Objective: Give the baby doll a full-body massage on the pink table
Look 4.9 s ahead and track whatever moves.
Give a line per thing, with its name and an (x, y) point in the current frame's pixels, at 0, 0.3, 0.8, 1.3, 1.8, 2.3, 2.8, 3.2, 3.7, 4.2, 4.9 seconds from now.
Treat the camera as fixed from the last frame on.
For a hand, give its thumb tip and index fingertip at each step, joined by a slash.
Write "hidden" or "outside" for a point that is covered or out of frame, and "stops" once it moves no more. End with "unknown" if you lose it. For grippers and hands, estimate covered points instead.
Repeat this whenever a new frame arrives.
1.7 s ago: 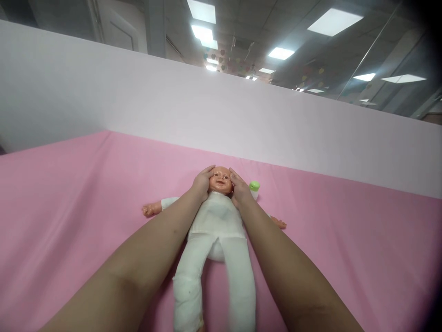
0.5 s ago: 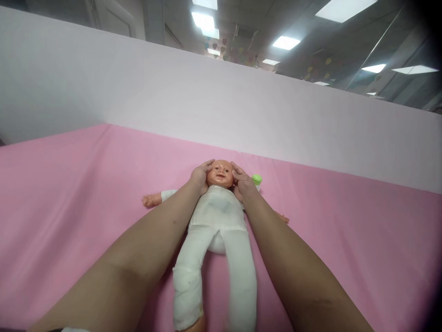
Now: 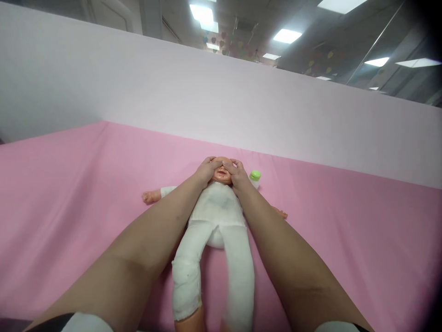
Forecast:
left hand: (224, 162)/(218, 158) (220, 160)/(219, 158) (220, 158)/(220, 159) (221, 159)/(220, 159) (220, 164)/(217, 157) (222, 160)/(220, 159) (219, 163)/(217, 157) (221, 162)/(220, 159) (214, 162)/(214, 162) (219, 177)/(215, 166) (211, 168)/(211, 163)
right hand: (224, 163)/(230, 159) (229, 160)/(229, 159) (229, 166)/(229, 158) (228, 160)/(229, 158) (228, 166)/(229, 157) (227, 161)/(229, 159) (228, 167)/(228, 158) (224, 161)/(228, 159) (231, 167)/(229, 165) (218, 180)/(228, 168) (231, 170)/(229, 168)

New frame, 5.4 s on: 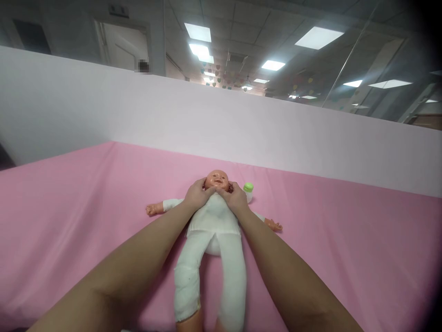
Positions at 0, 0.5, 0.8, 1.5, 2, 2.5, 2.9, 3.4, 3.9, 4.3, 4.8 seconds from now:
left hand: (216, 187)/(212, 180) (209, 181)/(208, 178) (215, 184)/(212, 180) (209, 181)/(209, 179) (215, 187)/(212, 181) (211, 182)/(207, 178) (215, 185)/(212, 180) (215, 185)/(211, 182) (210, 179)/(210, 183) (217, 188)/(212, 183) (212, 182)/(211, 182)
right hand: (217, 188)/(225, 183) (228, 181)/(224, 184) (219, 187)/(225, 184) (225, 183)/(224, 183) (218, 188)/(225, 184) (225, 183)/(224, 179) (220, 186)/(225, 179) (221, 185)/(227, 177) (227, 181)/(223, 182) (216, 189)/(225, 181) (223, 185)/(221, 183)

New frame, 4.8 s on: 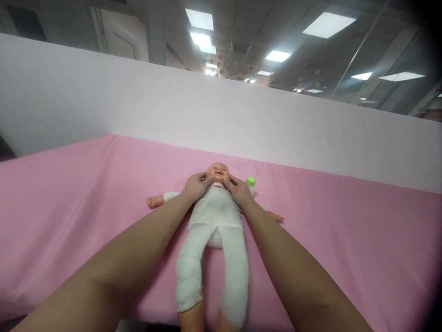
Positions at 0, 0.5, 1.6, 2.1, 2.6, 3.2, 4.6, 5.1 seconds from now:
right hand: (225, 178)/(223, 177) (223, 178)/(226, 182) (229, 176)/(227, 178) (233, 190)/(247, 171) (241, 192)/(246, 175) (200, 209)/(207, 178) (198, 233)/(199, 192) (204, 213)/(209, 184)

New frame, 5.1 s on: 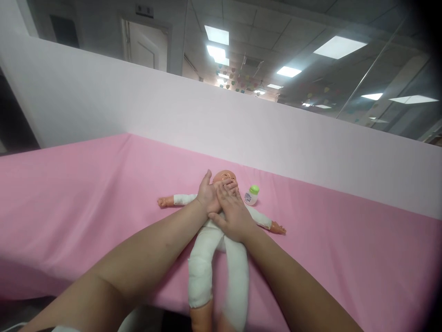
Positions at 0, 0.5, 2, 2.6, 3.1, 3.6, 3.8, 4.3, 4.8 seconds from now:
left hand: (210, 170)/(233, 179) (205, 168)/(228, 175) (213, 171)/(235, 179) (204, 165)/(231, 176) (205, 167)/(235, 178) (200, 164)/(226, 172) (208, 168)/(236, 178) (203, 165)/(222, 171) (215, 170)/(223, 177)
right hand: (209, 215)/(216, 188) (204, 233)/(206, 195) (209, 214)/(216, 186) (202, 231)/(206, 194) (207, 214)/(218, 187) (201, 230)/(205, 196) (200, 232)/(211, 189) (206, 219)/(212, 194) (215, 214)/(209, 201)

